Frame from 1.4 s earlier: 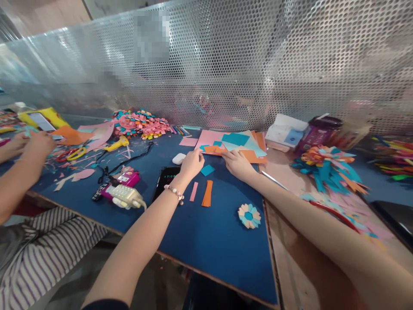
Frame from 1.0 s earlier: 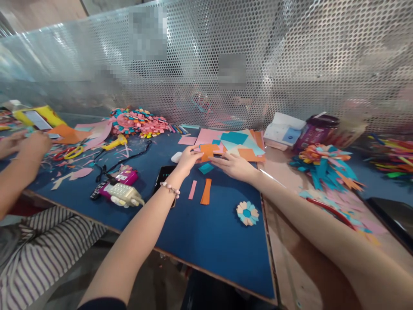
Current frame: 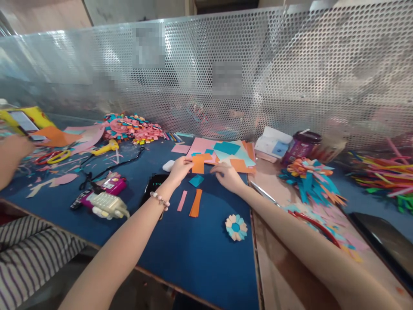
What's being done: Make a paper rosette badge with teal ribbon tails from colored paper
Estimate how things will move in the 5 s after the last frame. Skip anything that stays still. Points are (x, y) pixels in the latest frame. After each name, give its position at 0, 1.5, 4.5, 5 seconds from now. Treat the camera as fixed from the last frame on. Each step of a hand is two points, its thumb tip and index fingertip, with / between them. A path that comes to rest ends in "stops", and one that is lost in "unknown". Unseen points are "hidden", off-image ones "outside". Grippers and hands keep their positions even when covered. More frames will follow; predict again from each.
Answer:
red and yellow handled scissors: (300, 218) (300, 218) (310, 216) (288, 199)
right hand: (219, 172)/(210, 172) (226, 150)/(229, 146) (304, 215)/(317, 224) (293, 214)/(283, 202)

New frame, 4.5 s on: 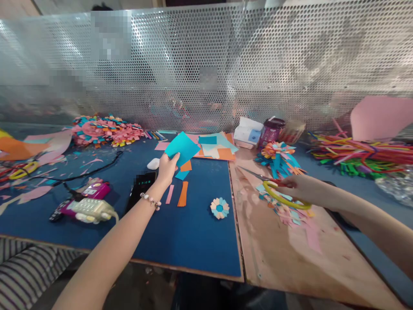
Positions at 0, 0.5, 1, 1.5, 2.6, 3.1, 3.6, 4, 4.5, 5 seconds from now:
large teal paper sheet: (182, 148) (178, 148) (174, 149) (165, 152) (174, 155) stops
red and yellow handled scissors: (274, 187) (256, 176) (253, 165) (263, 165) (258, 170) (238, 172) stops
left hand: (181, 153)/(179, 156) (175, 152)/(174, 153) (174, 153)/(173, 152) (183, 160)/(172, 146) (187, 168)/(186, 161) (187, 167)/(185, 162) (186, 168)/(186, 161) (189, 168)/(189, 164) stops
right hand: (273, 188)/(283, 194) (262, 187)/(256, 180) (252, 170)/(249, 181) (267, 169)/(247, 176) (256, 181)/(251, 182) (242, 177)/(237, 172) unknown

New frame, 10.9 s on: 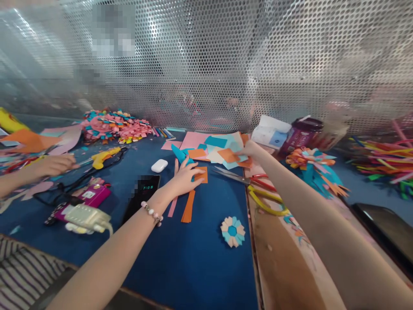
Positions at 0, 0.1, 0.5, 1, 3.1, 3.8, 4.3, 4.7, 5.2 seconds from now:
small orange paper square: (201, 175) (201, 175) (201, 175) (201, 175) (202, 175) (193, 161) (197, 163) stops
pale mint paper sheet: (232, 143) (232, 142) (226, 139) (231, 151) stops
orange paper rectangle: (228, 155) (228, 154) (213, 147) (210, 151) stops
left hand: (204, 179)/(204, 174) (204, 179)/(204, 174) (204, 179)/(205, 173) (203, 178)/(204, 173) (202, 176)/(203, 172) (197, 164)/(196, 163) (200, 167)/(197, 161) stops
right hand: (236, 148)/(238, 146) (235, 147)/(237, 145) (230, 138)/(231, 138) (236, 147)/(238, 146) unknown

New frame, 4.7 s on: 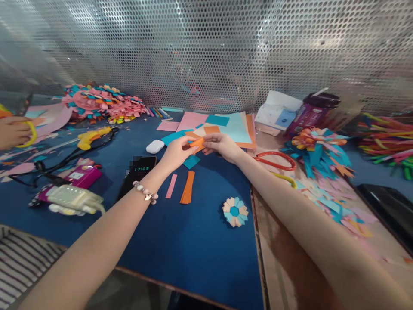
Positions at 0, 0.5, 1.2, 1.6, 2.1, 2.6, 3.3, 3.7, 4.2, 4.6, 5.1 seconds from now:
left hand: (198, 148)/(198, 141) (199, 147)/(199, 141) (199, 151)/(200, 142) (196, 144)/(195, 136) (195, 143)/(196, 139) (195, 143)/(195, 139) (190, 135)/(191, 137) (197, 144)/(199, 140) (198, 145)/(199, 141) stops
right hand: (203, 145)/(202, 140) (205, 142)/(203, 138) (202, 144)/(201, 141) (203, 144)/(203, 140) (203, 143)/(206, 141) (205, 141)/(201, 135) (201, 144)/(197, 143) (200, 146)/(195, 146) (201, 146)/(198, 139) stops

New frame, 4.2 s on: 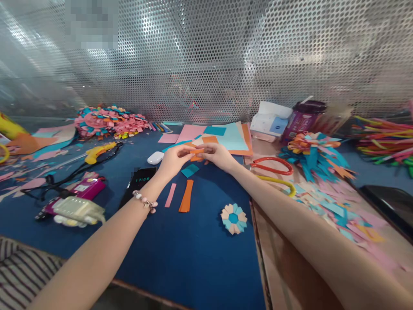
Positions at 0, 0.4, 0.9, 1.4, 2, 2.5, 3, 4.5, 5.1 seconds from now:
left hand: (195, 155)/(196, 151) (195, 156)/(196, 151) (195, 156)/(195, 152) (195, 156)/(195, 153) (195, 155)/(195, 152) (192, 154)/(194, 149) (190, 149)/(187, 140) (195, 159)/(196, 150) (195, 159)/(197, 151)

